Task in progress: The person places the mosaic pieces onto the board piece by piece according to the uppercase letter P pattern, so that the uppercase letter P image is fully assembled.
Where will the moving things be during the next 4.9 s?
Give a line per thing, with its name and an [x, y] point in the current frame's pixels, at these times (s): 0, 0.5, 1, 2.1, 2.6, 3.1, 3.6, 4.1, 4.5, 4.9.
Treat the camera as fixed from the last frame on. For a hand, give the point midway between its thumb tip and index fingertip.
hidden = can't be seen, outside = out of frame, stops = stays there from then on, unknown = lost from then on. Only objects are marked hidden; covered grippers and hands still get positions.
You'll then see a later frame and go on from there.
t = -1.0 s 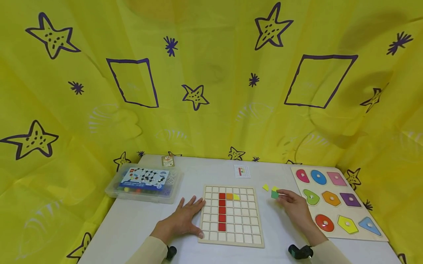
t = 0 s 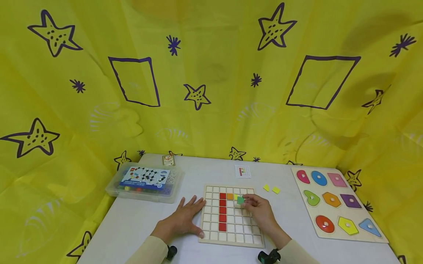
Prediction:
green square tile: [241, 200] [234, 206] [231, 209] stops
right hand: [246, 202] [238, 207] [236, 211] [234, 213] [234, 212] [238, 207] [261, 192] [273, 186] [271, 188] [266, 191]

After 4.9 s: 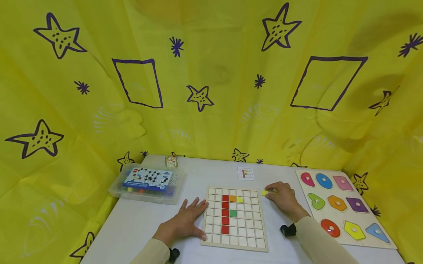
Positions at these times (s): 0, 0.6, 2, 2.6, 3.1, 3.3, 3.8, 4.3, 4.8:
yellow quarter-circle tile: [266, 193] [264, 192] [261, 194] [255, 198] [247, 204] [244, 208] [241, 213] stops
right hand: [269, 193] [267, 192] [266, 194] [260, 198] [250, 204] [248, 208] [245, 213] stops

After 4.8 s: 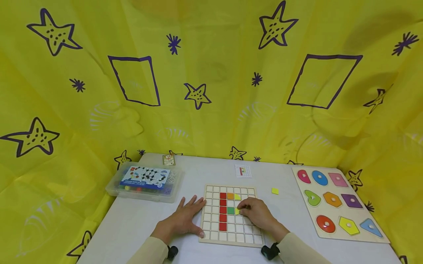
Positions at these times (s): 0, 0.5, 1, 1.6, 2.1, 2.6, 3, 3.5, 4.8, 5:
yellow square tile: [275, 191] [275, 191] [275, 191] [275, 191] [275, 191] [275, 190] [275, 190] [274, 189] [254, 187] [248, 189]
right hand: [242, 211] [242, 210] [245, 204] [262, 191] [275, 190] [281, 191] [281, 192] [281, 191] [260, 187] [253, 189]

